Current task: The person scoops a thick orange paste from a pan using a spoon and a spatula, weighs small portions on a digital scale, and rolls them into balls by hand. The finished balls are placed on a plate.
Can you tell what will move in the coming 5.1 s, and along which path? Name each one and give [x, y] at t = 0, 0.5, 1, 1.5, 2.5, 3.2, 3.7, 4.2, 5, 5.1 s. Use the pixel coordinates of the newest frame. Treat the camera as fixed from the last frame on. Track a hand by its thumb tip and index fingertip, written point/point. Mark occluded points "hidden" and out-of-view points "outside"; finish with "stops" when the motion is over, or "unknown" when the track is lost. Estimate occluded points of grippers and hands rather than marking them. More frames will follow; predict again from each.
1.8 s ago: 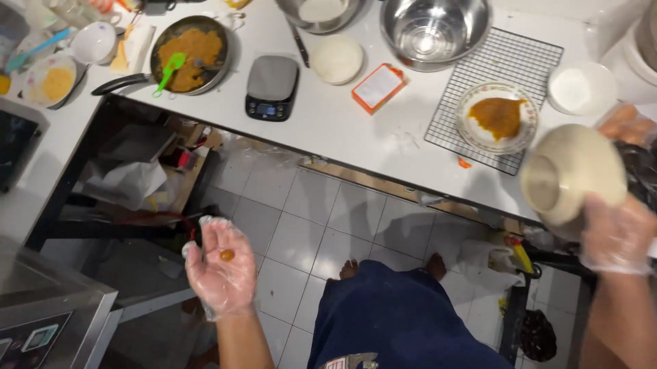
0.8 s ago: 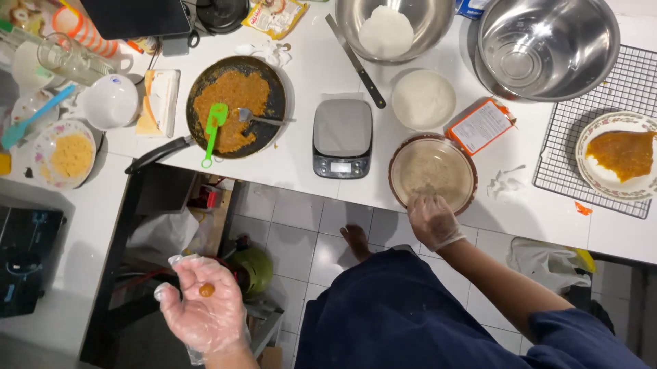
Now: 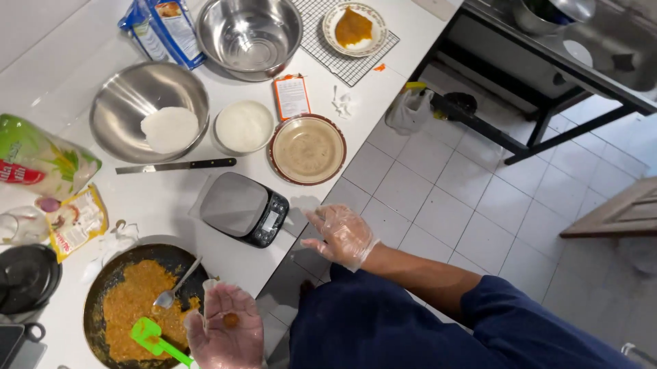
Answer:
orange paste ball: [230, 320] [226, 324] [247, 309] hidden hidden hidden hidden hidden [237, 349] [241, 344]
left hand: [192, 315]/[212, 291] [190, 317]/[211, 296] [210, 302]/[235, 267] outside/[179, 330] [177, 360]/[206, 308] [235, 335]/[252, 328] outside/[180, 330] [199, 327]/[219, 299] [176, 345]/[193, 298] [182, 340]/[198, 295]
right hand: [305, 242]/[307, 210] [311, 260]/[315, 227] [287, 292]/[262, 228] outside/[162, 332] outside outside outside/[179, 348] outside/[177, 327] outside/[212, 341] outside/[216, 338]

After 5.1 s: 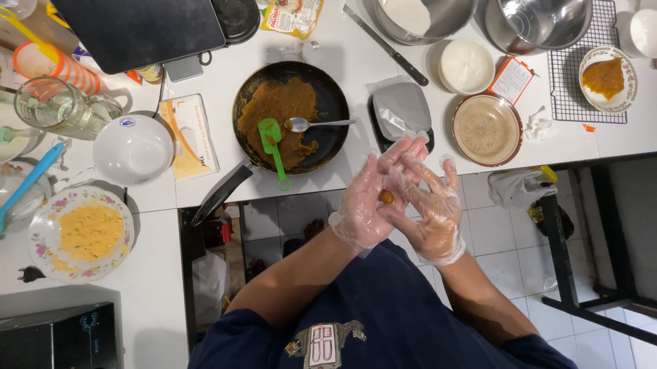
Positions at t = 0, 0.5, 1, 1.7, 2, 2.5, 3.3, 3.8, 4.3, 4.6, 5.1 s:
orange paste ball: [386, 197] [404, 189] [444, 152] [478, 120] stops
metal spoon: [314, 124] [314, 124] [314, 124] [314, 124] [314, 124] [314, 124] [313, 135] [322, 148] [325, 138] [298, 149] [322, 147]
left hand: [371, 151]/[409, 134] [394, 142]/[435, 131] [431, 126]/[451, 124] [375, 123]/[397, 115] [317, 131]/[323, 118] [233, 173]/[190, 145] [222, 194]/[201, 193] [218, 192]/[199, 188] [224, 176]/[205, 157] [245, 129]/[279, 146] [246, 132]/[266, 145]
right hand: [375, 210]/[393, 173] [421, 196]/[427, 158] [449, 156]/[444, 144] [522, 107]/[493, 113] [549, 104]/[529, 103] [346, 126]/[342, 115] [332, 129]/[324, 132] [337, 139]/[327, 142] [334, 135]/[318, 133] [315, 158]/[302, 143] [341, 155]/[324, 142]

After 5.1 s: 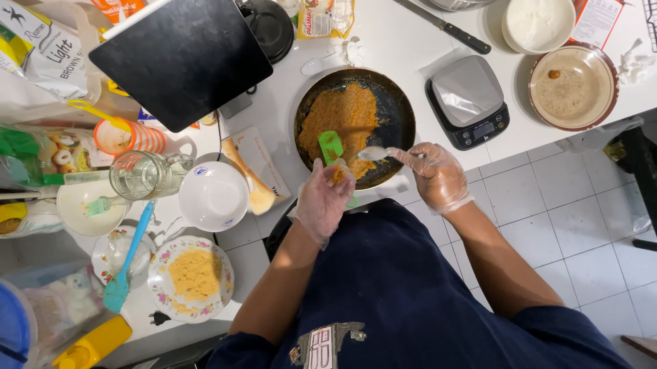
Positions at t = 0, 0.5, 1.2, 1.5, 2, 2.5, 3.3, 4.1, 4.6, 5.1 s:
orange paste ball: [338, 176] [351, 165] [452, 97] [488, 72] [483, 83] [483, 83] [468, 90] hidden hidden hidden
metal spoon: [388, 153] [379, 139] stops
left hand: [317, 161]/[337, 168] [340, 166]/[347, 155] [377, 153]/[378, 145] [362, 141]/[365, 134] [345, 139]/[338, 131] [395, 124]/[389, 113] [469, 118]/[456, 108] [490, 95]/[485, 87] [488, 90]/[485, 84] [479, 86]/[478, 70]
right hand: [414, 159]/[395, 150] [342, 175]/[347, 149] [411, 134]/[411, 125] [485, 78]/[481, 65] [575, 45]/[576, 32] [496, 91]/[487, 77] [470, 89]/[467, 86] [485, 94]/[486, 86] [511, 78]/[513, 72] [573, 75]/[574, 63]

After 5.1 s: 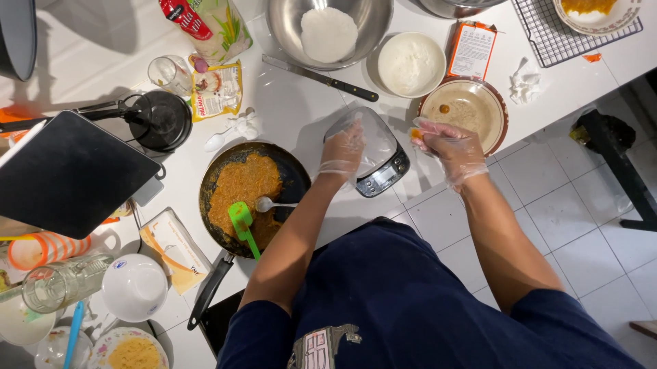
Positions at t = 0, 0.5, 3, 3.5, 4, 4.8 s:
left hand: [361, 141]/[361, 124] [248, 198]/[246, 184] [225, 240]/[287, 213] [191, 245]/[242, 203] [245, 254]/[280, 224] [178, 255]/[246, 226]
right hand: [420, 135]/[421, 121] [281, 185]/[279, 179] [249, 303]/[216, 239] [226, 356]/[179, 299] [207, 349]/[164, 286] [217, 359]/[195, 277]

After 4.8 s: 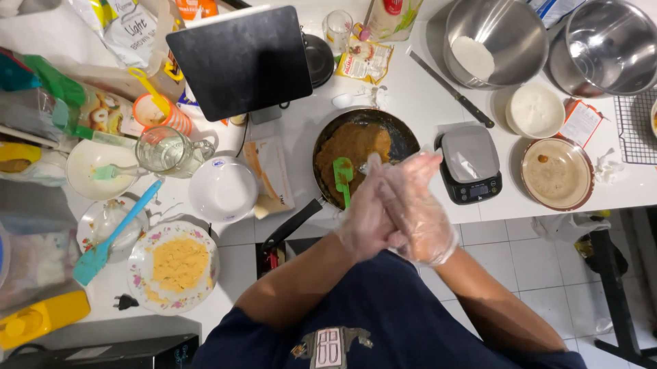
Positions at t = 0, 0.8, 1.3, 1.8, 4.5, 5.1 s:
left hand: [369, 154]/[432, 157] [368, 174]/[402, 152] [380, 140]/[432, 136] [395, 186]/[420, 180] [409, 195]/[430, 161] [375, 218]/[373, 157]
right hand: [397, 248]/[403, 171] [416, 176]/[404, 188] [508, 211]/[451, 122] [391, 223]/[390, 144] [447, 154]/[403, 140] [456, 170]/[416, 134]

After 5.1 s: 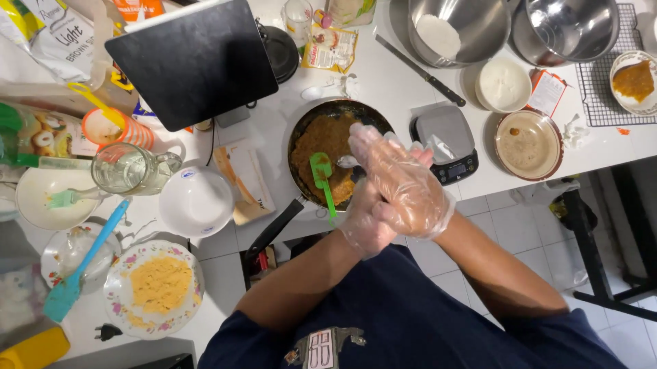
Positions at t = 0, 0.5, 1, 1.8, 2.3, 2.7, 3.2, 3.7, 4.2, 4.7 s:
orange paste ball: hidden hidden hidden [426, 179] [535, 159] [525, 133] [519, 130] stops
metal spoon: [351, 161] [351, 161] [351, 161] [351, 161] [351, 161] [351, 161] [351, 161] [351, 161] [360, 147] [372, 156]
left hand: [363, 214]/[353, 151] [376, 148]/[419, 137] [390, 204]/[403, 163] [426, 136]/[449, 131] [457, 129]/[468, 122] [403, 134]/[404, 123] [349, 157]/[358, 138] [277, 193]/[267, 171] [284, 228]/[268, 216] [276, 224]/[260, 221]
right hand: [438, 155]/[395, 124] [371, 232]/[367, 142] [364, 245]/[348, 156] [447, 186]/[453, 154] [579, 142]/[541, 139] [582, 113]/[546, 117] [586, 115]/[551, 118] [456, 140]/[459, 124] [378, 158]/[367, 155] [395, 166]/[377, 159]

